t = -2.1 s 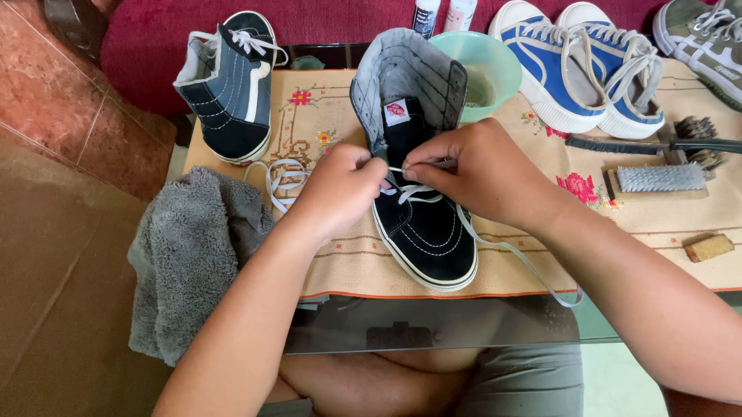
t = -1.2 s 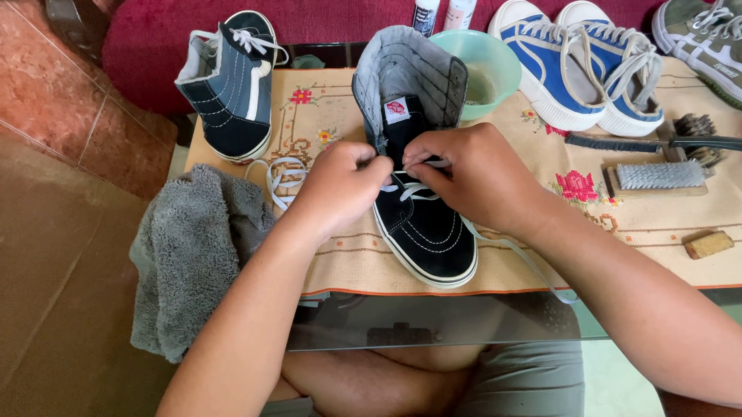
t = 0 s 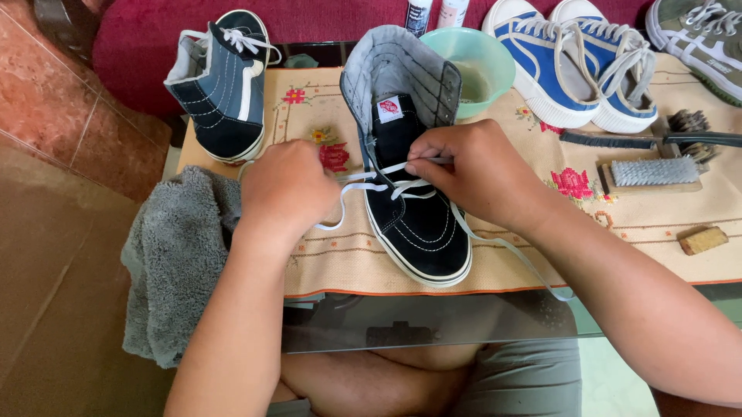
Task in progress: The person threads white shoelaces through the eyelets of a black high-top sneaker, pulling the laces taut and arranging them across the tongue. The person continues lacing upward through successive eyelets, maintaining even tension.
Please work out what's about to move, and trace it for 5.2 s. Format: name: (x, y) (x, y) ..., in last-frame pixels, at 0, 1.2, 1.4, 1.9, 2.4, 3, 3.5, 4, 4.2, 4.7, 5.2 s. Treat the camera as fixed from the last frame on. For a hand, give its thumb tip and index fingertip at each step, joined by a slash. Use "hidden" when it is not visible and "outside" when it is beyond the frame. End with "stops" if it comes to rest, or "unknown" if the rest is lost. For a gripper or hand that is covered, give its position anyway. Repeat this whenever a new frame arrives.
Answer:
left hand: (318, 177)/(318, 174) (331, 158)/(335, 143) (374, 175)/(373, 156) (286, 175)/(286, 156) (352, 175)/(356, 181) (365, 176)/(375, 157) (345, 177)/(342, 183) (308, 182)/(300, 176) (338, 161)/(341, 143) (368, 176)/(374, 173) (353, 175)/(368, 170)
right hand: (413, 164)/(409, 158) (426, 163)/(425, 155) (426, 164)/(425, 156) (433, 167)/(432, 158) (435, 165)/(431, 157) (435, 168)/(432, 158) (436, 168)/(433, 160) (440, 168)/(432, 158) (436, 171)/(431, 160) (433, 154)/(426, 153) (434, 159)/(432, 156)

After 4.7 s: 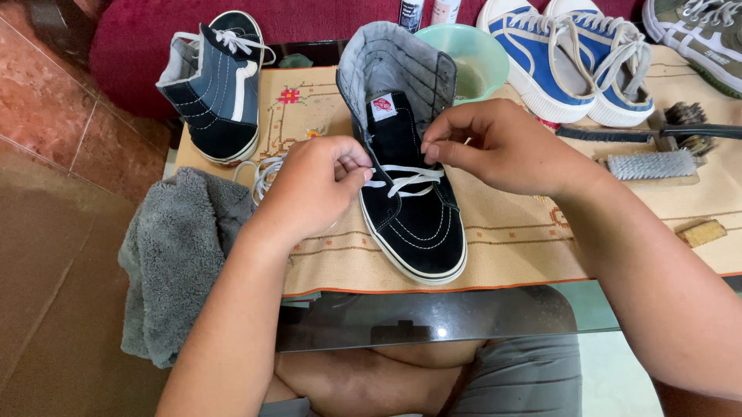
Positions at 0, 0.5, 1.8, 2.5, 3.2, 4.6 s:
white shoelace: (401, 181) (402, 181) (403, 181) (380, 204) (393, 175) (464, 192)
left hand: (361, 174)/(368, 171) (347, 173)/(362, 168) (377, 193)/(373, 190) (397, 186)/(397, 195) (383, 170)/(402, 127) (449, 194)/(460, 181)
right hand: (426, 151)/(419, 151) (428, 156)/(426, 153) (427, 160)/(426, 159) (406, 191)/(402, 186) (415, 135)/(405, 145) (450, 145)/(393, 138)

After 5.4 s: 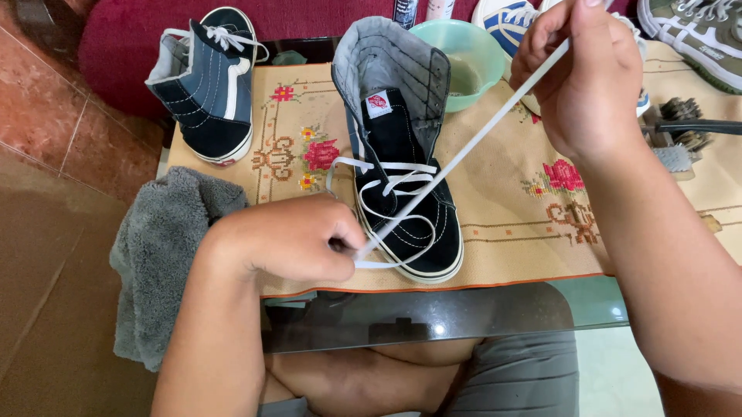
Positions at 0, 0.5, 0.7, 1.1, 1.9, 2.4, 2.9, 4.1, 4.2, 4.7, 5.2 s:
white shoelace: (420, 195) (368, 172) (371, 171) (414, 174) (422, 171) (420, 171) (421, 171) (407, 169) stops
left hand: (335, 264)/(321, 251) (277, 178)/(268, 177) (286, 119)/(290, 114) (411, 147)/(417, 130) (414, 156)/(412, 161) (404, 155)/(406, 164) (401, 157)/(406, 163) (362, 128)/(373, 130) (359, 127)/(372, 128) (366, 122)/(382, 126) (361, 120)/(375, 126)
right hand: outside/(542, 50) (517, 27)/(506, 44) (457, 87)/(441, 90) (411, 151)/(424, 136) (433, 146)/(442, 121) (433, 148)/(442, 116) (428, 149)/(437, 121) (642, 5)/outside (656, 5)/outside (440, 170)/(432, 154) (489, 106)/(517, 142)

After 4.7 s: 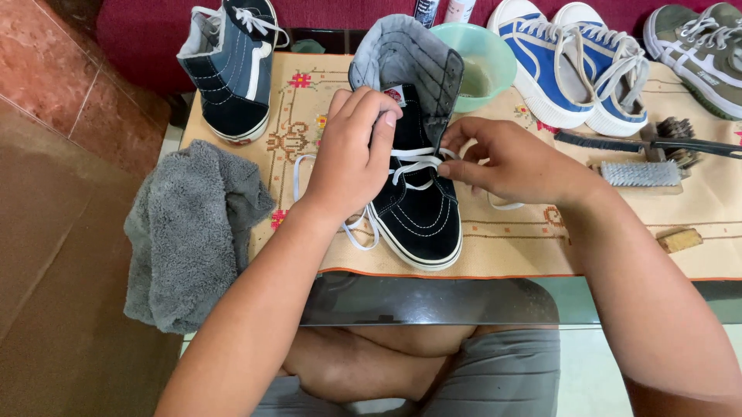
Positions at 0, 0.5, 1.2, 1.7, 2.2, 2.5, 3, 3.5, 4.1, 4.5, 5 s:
left hand: (387, 111)/(400, 117) (382, 110)/(394, 117) (380, 121)/(387, 120) (381, 123)/(393, 123) (385, 127)/(397, 130) (410, 145)/(408, 153) (411, 143)/(408, 153) (412, 150)/(400, 160) (411, 148)/(397, 162) (401, 136)/(388, 154) (406, 131)/(401, 135)
right hand: (449, 165)/(442, 149) (502, 107)/(524, 143) (539, 138)/(582, 152) (446, 154)/(454, 160) (459, 158)/(454, 145) (448, 160)/(448, 145) (448, 144)/(446, 139) (454, 148)/(456, 137) (457, 143)/(452, 129) (451, 146)/(440, 138) (476, 125)/(470, 114)

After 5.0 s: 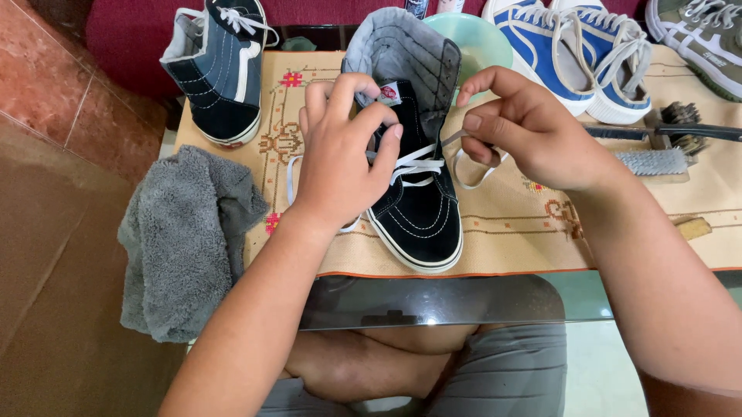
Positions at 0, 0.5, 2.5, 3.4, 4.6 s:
left hand: (397, 129)/(392, 133) (432, 156)/(446, 131) (382, 127)/(385, 139) (382, 132)/(373, 150) (380, 144)/(375, 150)
right hand: (469, 119)/(463, 108) (452, 144)/(453, 123) outside (419, 140)/(410, 136) (405, 138)/(398, 130)

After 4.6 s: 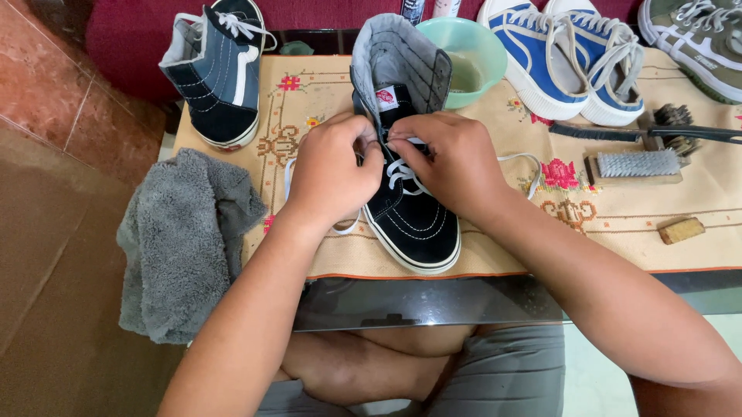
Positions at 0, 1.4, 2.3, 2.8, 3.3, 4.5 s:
left hand: (376, 146)/(371, 152) (340, 142)/(341, 143) (325, 147)/(330, 148) (341, 144)/(345, 125) (329, 150)/(338, 149) (361, 156)/(359, 148)
right hand: (400, 140)/(394, 132) (408, 140)/(406, 133) (412, 141)/(412, 133) (415, 135)/(415, 125) (416, 134)/(416, 126) (421, 133)/(410, 125)

